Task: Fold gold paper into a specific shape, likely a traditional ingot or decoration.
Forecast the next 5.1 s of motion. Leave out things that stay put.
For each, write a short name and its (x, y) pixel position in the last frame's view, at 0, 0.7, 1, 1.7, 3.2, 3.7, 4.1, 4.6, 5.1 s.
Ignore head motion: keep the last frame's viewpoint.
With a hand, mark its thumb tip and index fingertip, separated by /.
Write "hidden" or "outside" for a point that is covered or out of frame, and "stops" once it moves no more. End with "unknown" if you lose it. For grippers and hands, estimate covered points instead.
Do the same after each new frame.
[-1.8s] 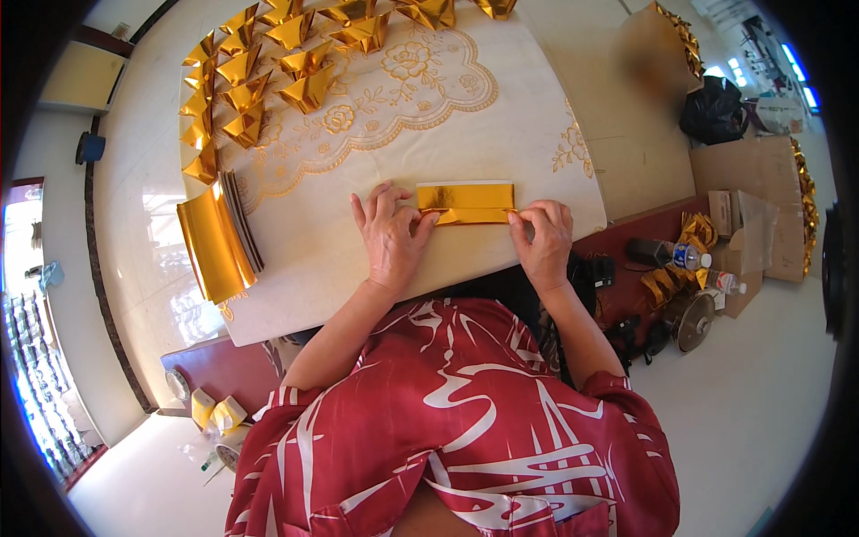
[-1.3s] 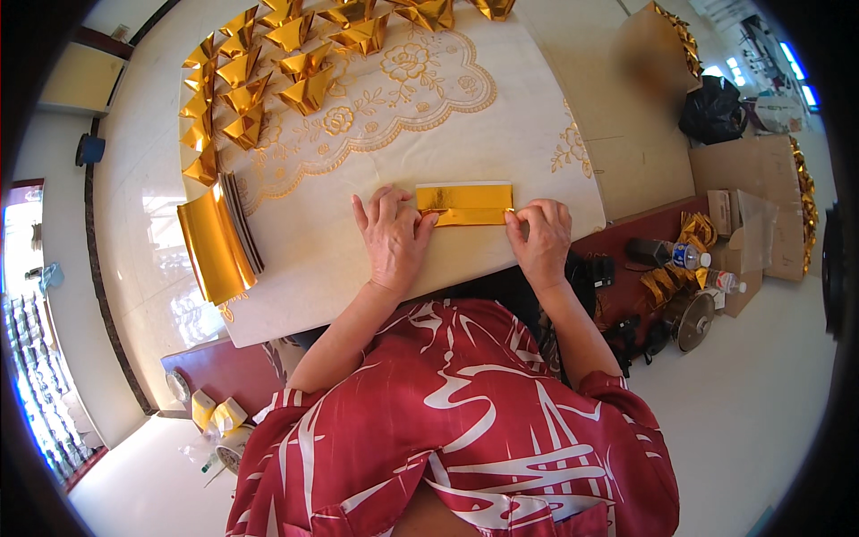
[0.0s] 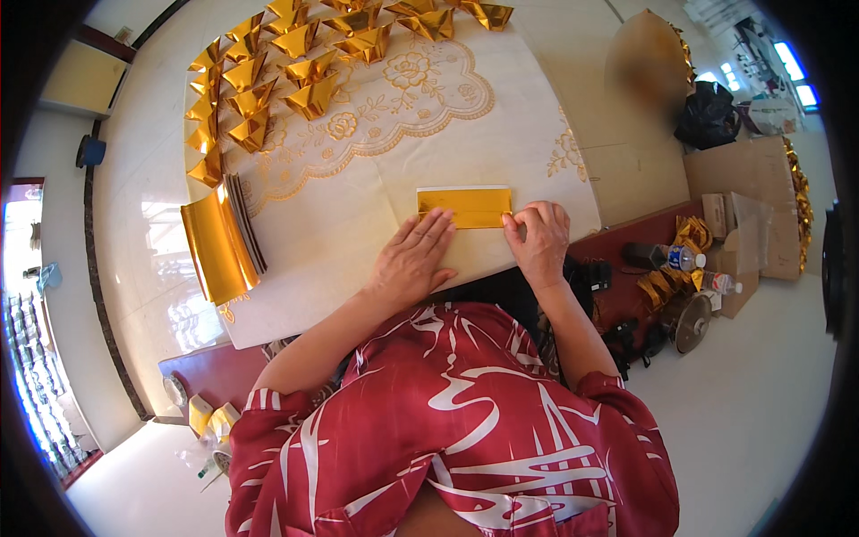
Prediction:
right hand: (507, 220)/(520, 225) (491, 239)/(491, 201) (455, 265)/(451, 229) (505, 232)/(505, 216) (503, 198)/(506, 191) (503, 198)/(507, 192) (506, 198)/(508, 192) (469, 222)/(467, 193) (495, 248)/(493, 204)

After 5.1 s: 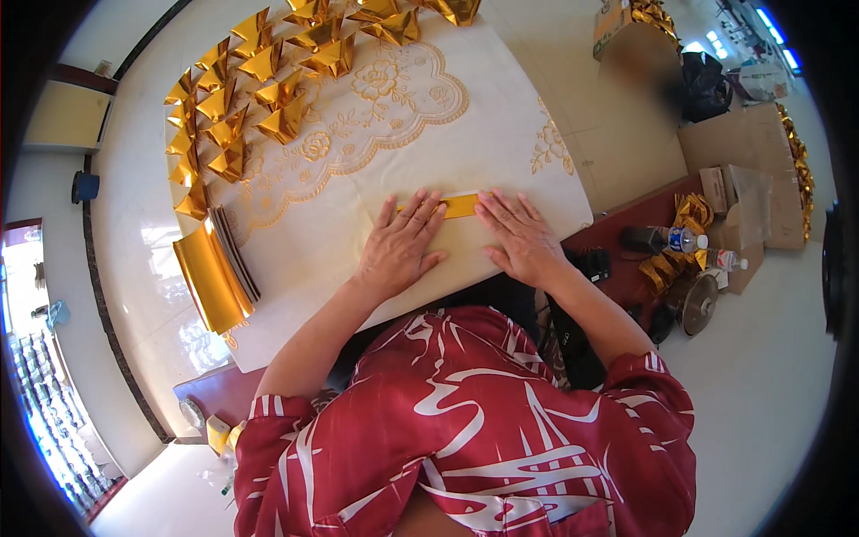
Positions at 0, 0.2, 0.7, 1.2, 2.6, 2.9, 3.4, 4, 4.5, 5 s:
gold foil paper sheet with white backing: (450, 207) (445, 208) (446, 201) (446, 204) (449, 205) (447, 205) (442, 235) (406, 224) (382, 220) (409, 224)
left hand: (439, 256)/(438, 206) (414, 261)/(411, 212) (428, 257)/(418, 207) (474, 269)/(461, 221) (420, 260)/(411, 227) (417, 258)/(410, 228) (422, 229)/(424, 211) (388, 222)/(402, 217) (379, 226)/(379, 229) (399, 240)/(402, 231)
right hand: (485, 251)/(479, 207) (493, 242)/(483, 206) (494, 233)/(485, 201) (500, 230)/(487, 202) (497, 229)/(494, 202) (477, 218)/(465, 194) (462, 225)/(449, 225) (439, 234)/(425, 222) (405, 276)/(399, 231) (448, 206)/(450, 195)

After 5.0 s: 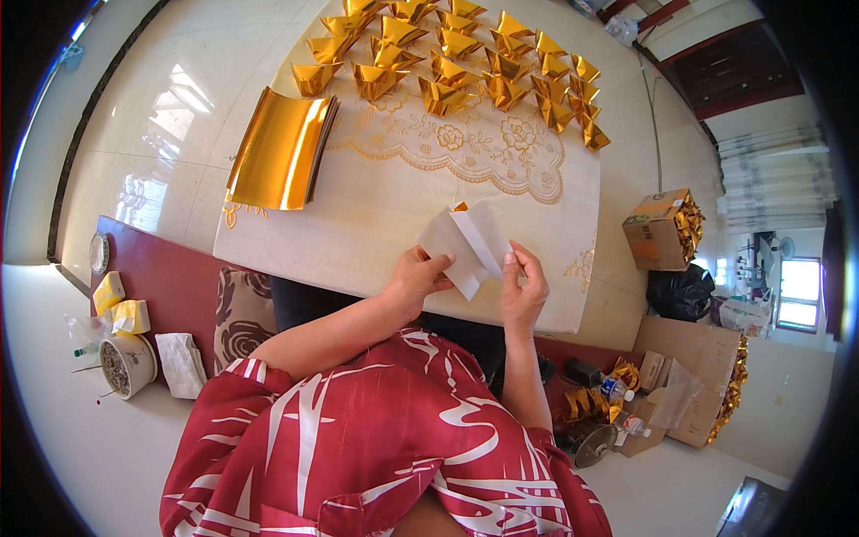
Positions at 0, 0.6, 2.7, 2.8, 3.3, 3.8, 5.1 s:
gold foil paper sheet with white backing: (466, 247) (475, 256) (475, 246) (475, 243) (474, 244) (476, 243) (491, 255)
left hand: (450, 253)/(450, 248) (476, 268)/(481, 282) (455, 304)/(474, 263) (453, 303)/(473, 263) (438, 282)/(461, 255) (445, 271)/(458, 259) (453, 280)/(459, 268)
right hand: (508, 256)/(511, 250) (506, 248)/(510, 245) (499, 271)/(508, 257) (479, 278)/(485, 256) (461, 301)/(482, 265) (491, 289)/(497, 265) (481, 284)/(487, 282)

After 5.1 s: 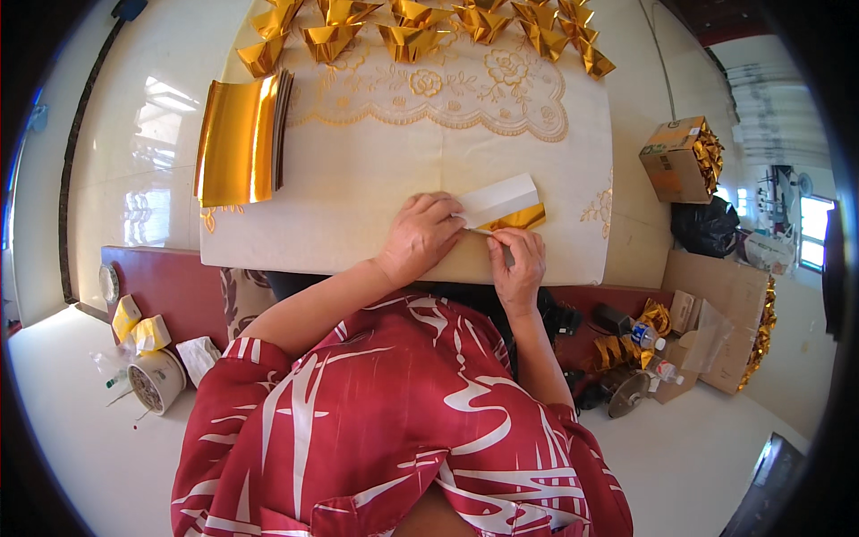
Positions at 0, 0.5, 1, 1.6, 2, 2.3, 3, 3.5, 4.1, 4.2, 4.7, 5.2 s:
gold foil paper sheet with white backing: (497, 207) (495, 208) (495, 209) (497, 207) (496, 208) (494, 209) (496, 207) (494, 208) (493, 206) (492, 215) (493, 237) (494, 235)
left hand: (457, 239)/(461, 226) (456, 229)/(453, 224) (455, 232)/(452, 229) (459, 259)/(476, 225) (468, 278)/(480, 231) (469, 276)/(479, 230) (469, 274)/(478, 227) (442, 268)/(457, 224) (473, 271)/(480, 236) (470, 262)/(478, 230) (471, 258)/(481, 245) (466, 271)/(476, 259)
right hand: (489, 240)/(496, 237) (491, 228)/(498, 229) (488, 229)/(496, 229) (488, 229)/(494, 228) (506, 241)/(505, 228) (509, 259)/(492, 235) (502, 262)/(487, 237) (505, 256)/(491, 235) (529, 243)/(522, 219) (519, 265)/(514, 242) (498, 289)/(500, 273) (494, 281)/(500, 272)

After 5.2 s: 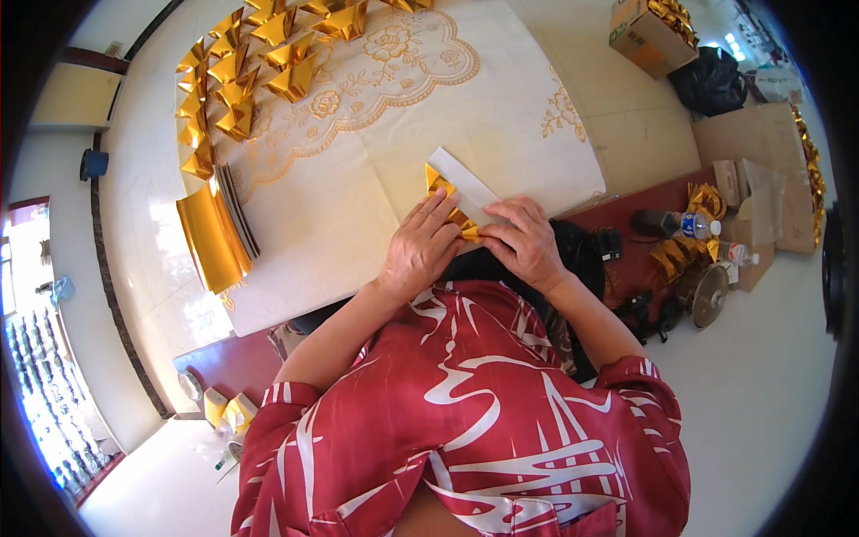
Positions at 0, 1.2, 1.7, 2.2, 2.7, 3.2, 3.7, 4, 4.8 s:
left hand: (456, 245)/(455, 229) (459, 228)/(450, 227) (459, 225)/(457, 215) (459, 225)/(469, 209) (455, 226)/(469, 209) (443, 221)/(465, 211) (442, 225)/(459, 214) (445, 228)/(463, 210) (447, 205)/(452, 160)
right hand: (487, 242)/(487, 231) (492, 232)/(503, 231) (494, 229)/(501, 224) (493, 250)/(472, 229) (529, 248)/(505, 228) (478, 245)/(459, 226) (472, 255)/(454, 240) (473, 263)/(452, 245) (470, 269)/(462, 248)

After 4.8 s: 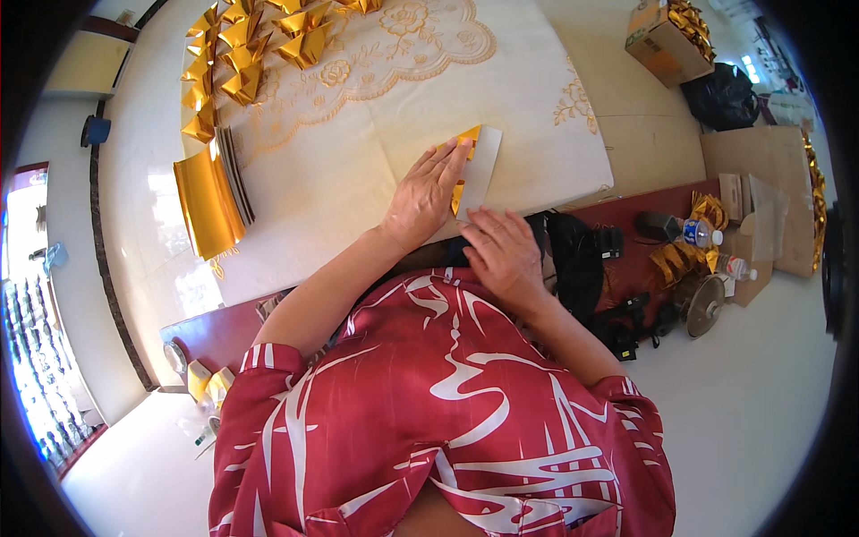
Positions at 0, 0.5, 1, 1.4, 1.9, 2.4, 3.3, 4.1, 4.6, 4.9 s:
gold foil paper sheet with white backing: (470, 169) (475, 178) (476, 180) (476, 180) (477, 180) (477, 179) (483, 183) (464, 177) stops
left hand: (453, 185)/(463, 139) (461, 197)/(476, 150) (459, 201)/(479, 159) (463, 206)/(481, 159) (466, 210)/(481, 158) (463, 208)/(480, 158) (462, 206)/(491, 163) (463, 200)/(480, 184) stops
right hand: (470, 252)/(464, 229) (477, 231)/(480, 223) (471, 221)/(477, 215) (472, 220)/(479, 216) (471, 220)/(477, 215) (466, 245)/(456, 234) (532, 198)/(511, 171) (493, 226)/(493, 205) (490, 215)/(495, 206) (487, 211)/(494, 205)

